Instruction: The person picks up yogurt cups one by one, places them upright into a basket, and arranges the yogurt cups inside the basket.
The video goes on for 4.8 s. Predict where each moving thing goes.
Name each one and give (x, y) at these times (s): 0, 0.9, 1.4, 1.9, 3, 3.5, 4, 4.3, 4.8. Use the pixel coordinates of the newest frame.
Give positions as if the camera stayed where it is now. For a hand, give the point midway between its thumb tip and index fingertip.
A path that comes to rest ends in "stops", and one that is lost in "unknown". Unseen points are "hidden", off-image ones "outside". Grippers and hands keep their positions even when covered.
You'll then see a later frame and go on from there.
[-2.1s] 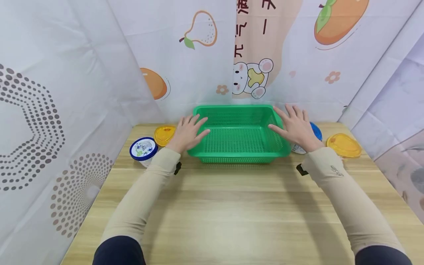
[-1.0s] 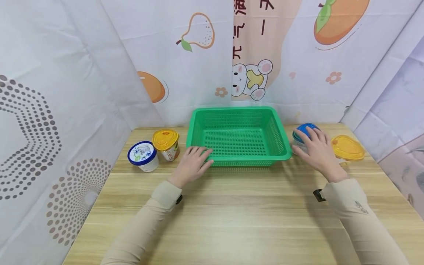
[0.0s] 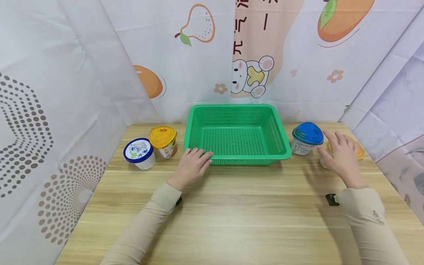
yogurt cup with yellow lid: (343, 150) (339, 152) (339, 152) (339, 152) (339, 150) (346, 144) (344, 134) (341, 129) (338, 122)
right hand: (323, 138) (336, 139) (335, 139) (333, 141) (335, 139) (342, 134) (339, 123) (335, 118) (333, 108)

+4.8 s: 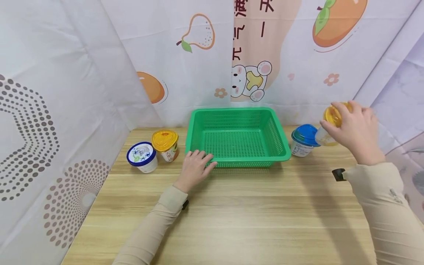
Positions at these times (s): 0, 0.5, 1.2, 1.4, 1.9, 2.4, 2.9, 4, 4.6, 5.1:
yogurt cup with yellow lid: (334, 123) (321, 116) (300, 112) (294, 113) (282, 115) (273, 117) (270, 115) (263, 116) (261, 117) (259, 118)
right hand: (329, 110) (314, 104) (292, 102) (287, 103) (274, 106) (265, 109) (261, 109) (254, 107) (252, 108) (250, 110)

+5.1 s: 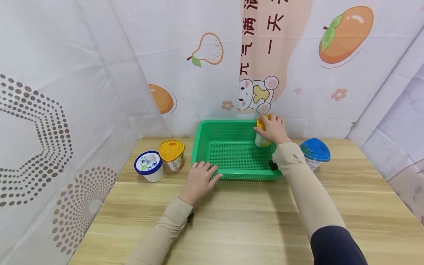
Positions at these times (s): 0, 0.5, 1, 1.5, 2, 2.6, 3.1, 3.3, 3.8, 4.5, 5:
right hand: (257, 122) (254, 124) (254, 125) (253, 127) (253, 129) (253, 130) (253, 128) (253, 126) (257, 124) (269, 127) (284, 131)

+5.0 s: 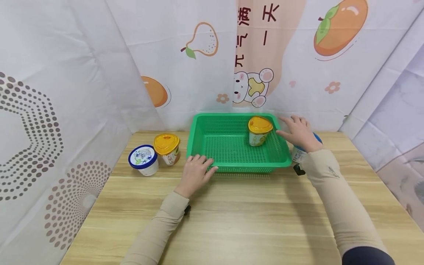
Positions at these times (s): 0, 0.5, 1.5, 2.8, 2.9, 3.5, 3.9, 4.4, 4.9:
yogurt cup with blue triangular lid: (306, 147) (306, 147) (304, 146) (304, 146) (303, 146) (303, 145) (307, 142) (307, 137) (305, 132)
right hand: (278, 124) (290, 130) (296, 137) (295, 139) (295, 140) (296, 139) (299, 135) (299, 130) (296, 125)

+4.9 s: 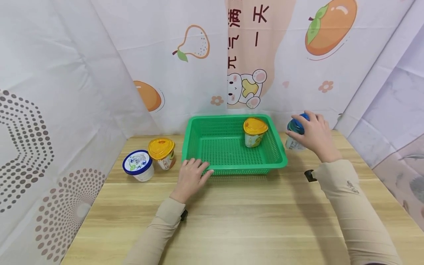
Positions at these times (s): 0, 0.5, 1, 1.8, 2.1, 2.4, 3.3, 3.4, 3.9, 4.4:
yogurt cup with blue triangular lid: (299, 132) (297, 128) (290, 128) (269, 132) (264, 136) (262, 139) (258, 147) stops
right hand: (291, 125) (288, 119) (282, 119) (259, 126) (255, 132) (252, 135) (248, 144) (247, 144) (248, 146) (247, 148)

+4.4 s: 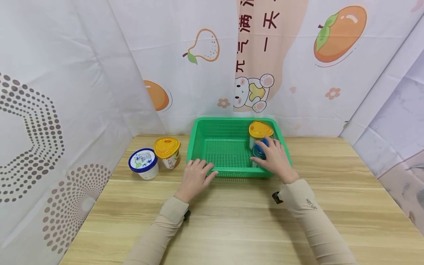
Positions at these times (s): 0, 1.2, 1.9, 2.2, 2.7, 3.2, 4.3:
right hand: (253, 151) (252, 153) (259, 151) (265, 155) (276, 168) (272, 173) (266, 171)

